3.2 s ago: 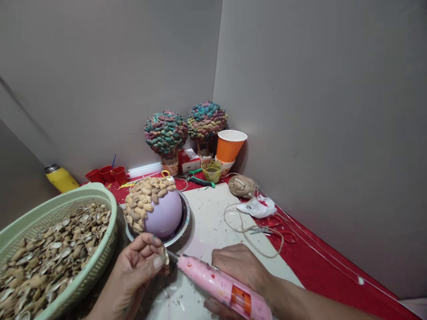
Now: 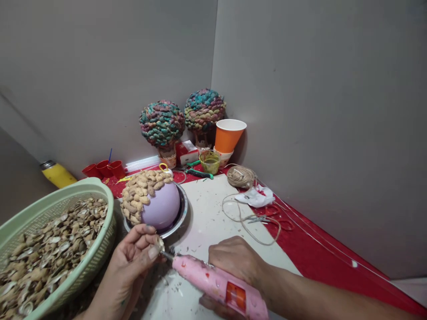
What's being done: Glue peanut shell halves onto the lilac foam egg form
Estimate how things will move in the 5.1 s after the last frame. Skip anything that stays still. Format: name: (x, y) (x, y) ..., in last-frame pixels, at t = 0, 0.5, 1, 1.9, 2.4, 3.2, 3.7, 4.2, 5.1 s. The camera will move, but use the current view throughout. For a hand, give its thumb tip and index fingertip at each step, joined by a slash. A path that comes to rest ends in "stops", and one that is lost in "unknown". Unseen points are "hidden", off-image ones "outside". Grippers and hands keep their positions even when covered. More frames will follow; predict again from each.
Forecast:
pink hot glue gun: (214, 284) (222, 268) (213, 209) (212, 223) stops
peanut shell half: (159, 244) (160, 251) (172, 278) hidden hidden (140, 211) (153, 204) stops
lilac foam egg partly covered with shells: (151, 201) (151, 201) (151, 201) (151, 201) (153, 206) (152, 209) (153, 208) stops
left hand: (159, 246)/(155, 232) (160, 251)/(155, 237) (170, 281)/(160, 269) unknown
right hand: (193, 301)/(217, 284) (204, 276)/(225, 275) (215, 212)/(218, 211) (142, 181)/(140, 166) (138, 188)/(141, 175) (144, 178)/(146, 181) (146, 179)/(146, 180) (148, 178)/(147, 180) (150, 179)/(149, 180)

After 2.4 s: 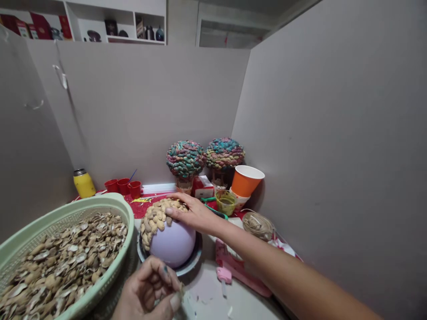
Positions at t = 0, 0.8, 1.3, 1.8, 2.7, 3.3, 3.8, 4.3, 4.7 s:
peanut shell half: hidden (169, 235) (181, 231) (180, 230) (180, 233) (181, 233) (179, 232) (181, 232) (182, 233)
lilac foam egg partly covered with shells: (169, 233) (168, 236) (168, 235) (169, 235) (173, 237) (176, 239) stops
right hand: (165, 211)/(165, 198) (171, 203)/(169, 206) (172, 204)/(170, 205) (174, 204)/(171, 205) (176, 205)/(173, 206) (190, 237)/(181, 238) (187, 237)/(179, 237) (186, 240)/(179, 239) (196, 238)/(189, 236)

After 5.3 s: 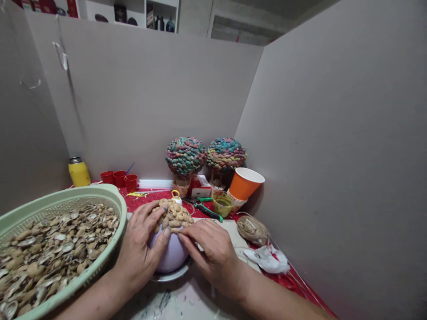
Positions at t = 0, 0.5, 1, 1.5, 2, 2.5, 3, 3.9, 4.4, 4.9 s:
right hand: (182, 237)/(179, 238) (183, 238)/(180, 239) (184, 254)/(176, 237) (185, 258)/(177, 237) (183, 255)/(173, 238) (181, 258)/(171, 237) (194, 252)/(179, 243) (181, 238)/(175, 231) (180, 236)/(177, 227) (180, 245)/(172, 241)

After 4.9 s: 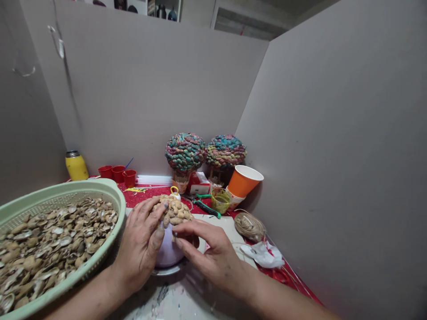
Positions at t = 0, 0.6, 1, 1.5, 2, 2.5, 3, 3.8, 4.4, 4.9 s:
peanut shell half: (175, 232) (174, 231) (172, 231) (168, 233) (167, 232) (170, 225) (173, 223) stops
right hand: (179, 240)/(171, 236) (179, 239)/(172, 232) (184, 243)/(173, 242) (177, 245)/(171, 246) (185, 244)/(171, 240) (177, 233)/(168, 230) (176, 231)/(170, 234) (177, 232)/(168, 232) (178, 237)/(167, 229) (178, 238)/(170, 239)

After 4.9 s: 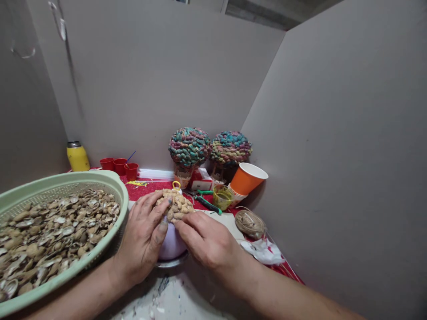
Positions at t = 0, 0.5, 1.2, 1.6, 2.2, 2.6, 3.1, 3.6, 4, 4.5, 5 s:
lilac foam egg partly covered with shells: (169, 225) (170, 225) (171, 225) (172, 225) (172, 225) (171, 225) (171, 226) (169, 225) (166, 225) (160, 218) (160, 218)
left hand: (163, 221)/(173, 200) (167, 222)/(173, 202) (168, 220)/(172, 202) (168, 222)/(172, 202) (167, 221)/(173, 202) (167, 220)/(172, 202) (168, 221)/(172, 201) (165, 219)/(170, 199) (161, 218)/(166, 198) outside/(193, 268) outside/(213, 317)
right hand: (182, 232)/(173, 232) (181, 231)/(173, 234) (189, 230)/(180, 216) (186, 232)/(184, 238) (186, 232)/(181, 232) (186, 243)/(177, 231) (186, 248)/(178, 229) (214, 228)/(200, 218) (316, 206)/(279, 192) (292, 279)/(216, 272) outside

